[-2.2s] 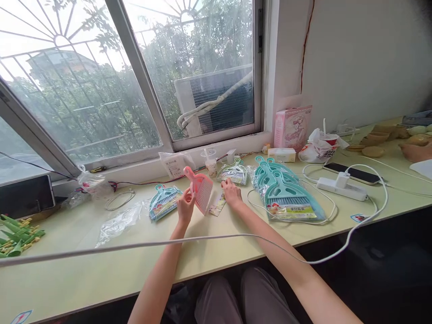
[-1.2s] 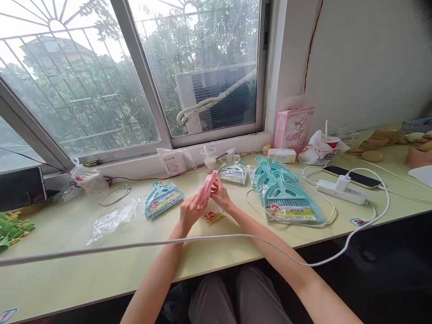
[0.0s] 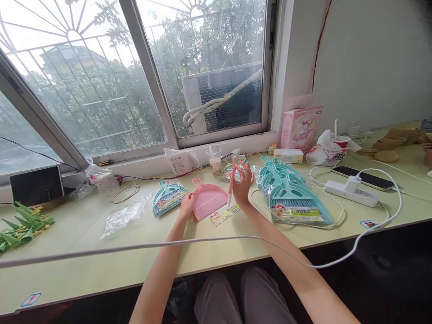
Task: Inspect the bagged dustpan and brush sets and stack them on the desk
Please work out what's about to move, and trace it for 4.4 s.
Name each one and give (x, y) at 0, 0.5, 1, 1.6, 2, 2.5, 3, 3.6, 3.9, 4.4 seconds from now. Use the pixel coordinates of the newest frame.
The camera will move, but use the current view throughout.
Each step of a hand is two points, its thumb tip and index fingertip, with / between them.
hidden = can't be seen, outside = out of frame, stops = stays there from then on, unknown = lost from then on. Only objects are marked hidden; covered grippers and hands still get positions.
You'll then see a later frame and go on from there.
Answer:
pink dustpan: (208, 199) (210, 194) (211, 193) (214, 195) (216, 197) (215, 197) (202, 191) stops
pink hand brush: (232, 183) (217, 193) (213, 192) (214, 194) (216, 194) (215, 194) (202, 191) stops
colorful label card: (224, 214) (224, 214) (224, 214) (224, 214) (224, 214) (224, 214) (224, 214) (236, 227) (224, 204) (227, 199)
left hand: (195, 195)/(196, 195) (203, 190)/(204, 187) (209, 193)/(205, 183) (205, 189)/(206, 184) (208, 190)/(209, 187) (208, 190)/(208, 186) (196, 189)/(195, 187) stops
right hand: (233, 173)/(233, 166) (220, 185)/(222, 182) (218, 185)/(216, 175) (216, 185)/(215, 180) (217, 184)/(218, 182) (218, 182)/(218, 181) (218, 199)/(219, 194) (234, 231)/(222, 218) (233, 202)/(236, 198) (236, 202)/(234, 192)

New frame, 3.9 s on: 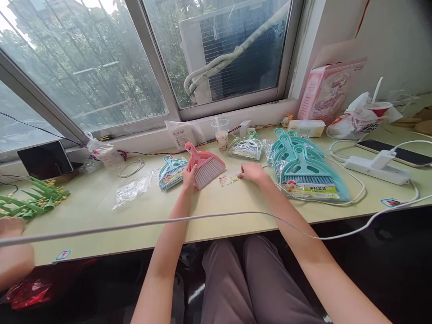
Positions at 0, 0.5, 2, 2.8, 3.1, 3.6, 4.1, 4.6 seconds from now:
pink dustpan: (205, 167) (206, 165) (213, 161) (213, 161) (221, 156) (222, 156) (221, 164) (219, 172)
pink hand brush: (205, 167) (206, 165) (212, 161) (213, 160) (220, 155) (221, 155) (219, 163) (218, 171)
colorful label card: (231, 179) (234, 174) (217, 166) (216, 166) (225, 161) (226, 161) (224, 167) (223, 174)
clear plastic bag: (134, 190) (134, 190) (134, 190) (134, 190) (125, 195) (131, 163) (174, 165) (182, 164)
left hand: (198, 163)/(197, 162) (198, 163)/(197, 161) (213, 170)/(206, 156) (197, 160)/(202, 158) (153, 180)/(142, 176) (134, 177)/(135, 166) (170, 170)/(174, 163) (195, 174)/(197, 167)
right hand: (239, 177)/(242, 173) (242, 177)/(241, 167) (224, 165)/(238, 148) (220, 167)/(222, 164) (226, 162)/(229, 159) (227, 162)/(230, 159) unknown

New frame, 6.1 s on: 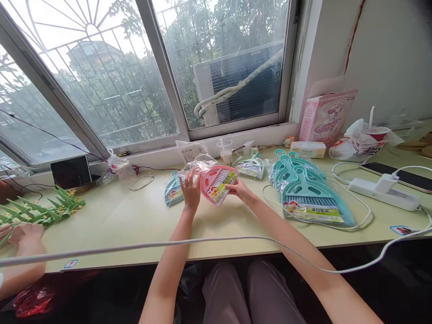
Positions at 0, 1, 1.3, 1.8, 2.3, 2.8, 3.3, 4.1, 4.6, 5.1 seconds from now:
colorful label card: (222, 186) (223, 181) (222, 181) (222, 182) (221, 182) (213, 186) (214, 190) (215, 191) (213, 191) (221, 182)
clear plastic bag: (202, 169) (220, 177) (220, 177) (221, 178) (219, 178) (212, 182) (212, 187) (215, 187) (213, 187) (220, 179)
left hand: (198, 180)/(201, 173) (221, 188)/(215, 174) (217, 183)/(215, 173) (223, 190)/(217, 176) (220, 191)/(215, 179) (208, 190)/(208, 184) unknown
right hand: (223, 185)/(224, 182) (226, 181)/(228, 178) (227, 181)/(229, 178) (228, 182)/(228, 178) (225, 182)/(227, 182) (236, 183)/(231, 175) (228, 185)/(226, 185) (228, 182)/(225, 182) (227, 185)/(226, 182) (234, 181)/(234, 177)

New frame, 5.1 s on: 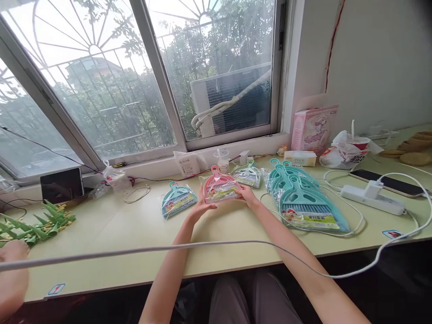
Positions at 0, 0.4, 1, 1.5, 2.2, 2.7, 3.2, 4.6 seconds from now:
pink dustpan: (220, 187) (220, 185) (209, 183) (183, 194) (182, 200) stops
pink hand brush: (220, 186) (220, 184) (206, 185) (181, 194) (180, 200) stops
colorful label card: (222, 193) (221, 192) (211, 190) (186, 199) (186, 209) stops
clear plastic bag: (221, 189) (221, 188) (209, 186) (184, 196) (183, 203) stops
lime green dustpan: (248, 175) (248, 175) (248, 175) (246, 174) (242, 170) (204, 191) (202, 186) (211, 195)
lime green hand brush: (248, 175) (248, 175) (248, 175) (246, 174) (242, 170) (204, 191) (202, 185) (212, 194)
colorful label card: (248, 181) (248, 181) (248, 181) (243, 181) (245, 174) (202, 200) (207, 195) (223, 200)
clear plastic bag: (247, 176) (247, 176) (247, 176) (245, 176) (242, 171) (204, 193) (203, 187) (194, 185)
left hand: (219, 204)/(202, 183) (217, 198)/(197, 184) (196, 193)/(191, 183) (173, 202)/(167, 200) (208, 196)/(212, 196) unknown
right hand: (233, 190)/(233, 186) (232, 190)/(234, 187) (229, 189)/(230, 182) (252, 187)/(248, 180) (256, 176)/(253, 177) (221, 204)/(218, 208) (225, 197)/(218, 197) (223, 197)/(226, 194)

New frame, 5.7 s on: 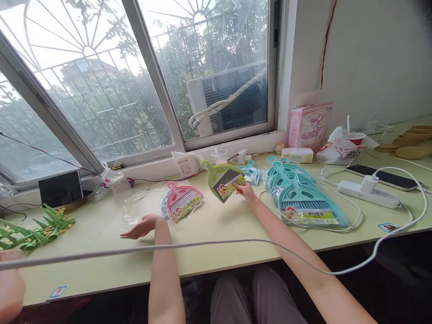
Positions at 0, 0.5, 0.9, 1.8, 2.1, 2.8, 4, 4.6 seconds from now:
lime green dustpan: (224, 179) (216, 184) (210, 186) (212, 187) (217, 188) (212, 188) (219, 189) (221, 192)
lime green hand brush: (225, 178) (216, 183) (210, 186) (216, 185) (220, 186) (222, 191) stops
colorful label card: (231, 187) (224, 193) (234, 196) (238, 191) (238, 191) (238, 191) hidden hidden
clear plastic bag: (135, 212) (140, 222) stops
left hand: (161, 192)/(156, 189) (210, 189)/(206, 183) (201, 192)/(199, 186) (211, 196)/(209, 187) (217, 200)/(214, 188) (201, 192)/(203, 186) (218, 198)/(215, 191) (215, 196)/(214, 191)
right hand: (232, 184)/(235, 184) (227, 189)/(229, 188) (235, 193)/(238, 179) (217, 193)/(219, 188) (218, 193)/(220, 187) (220, 194)/(221, 187) (222, 187)/(224, 188) (228, 182)/(228, 182)

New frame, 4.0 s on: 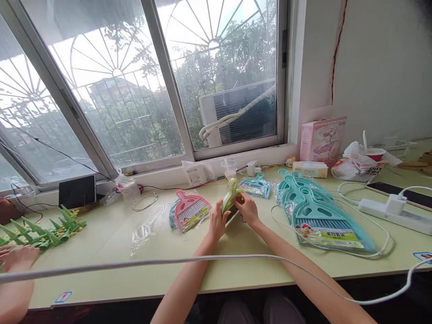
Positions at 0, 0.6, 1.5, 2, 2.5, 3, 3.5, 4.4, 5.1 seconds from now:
lime green dustpan: (229, 200) (231, 204) (234, 206) (233, 205) (234, 207) (236, 206) (236, 205) (235, 205) (216, 197)
lime green hand brush: (232, 199) (232, 202) (234, 204) (232, 204) (234, 205) (236, 204) (236, 203) (237, 205) (216, 196)
left hand: (228, 209)/(225, 201) (225, 207)/(223, 201) (223, 202)/(226, 202) (223, 201)/(226, 201) (224, 204)/(225, 201) (230, 207)/(228, 202) (229, 206)/(228, 201) (232, 209)/(229, 203) (209, 198)/(206, 199)
right hand: (232, 198)/(234, 199) (239, 193)/(239, 193) (236, 195)/(239, 195) (237, 193)/(239, 196) (234, 194)/(235, 192) (236, 193)/(238, 193) (237, 192)/(238, 193) (237, 191)/(234, 196) (253, 209)/(247, 198)

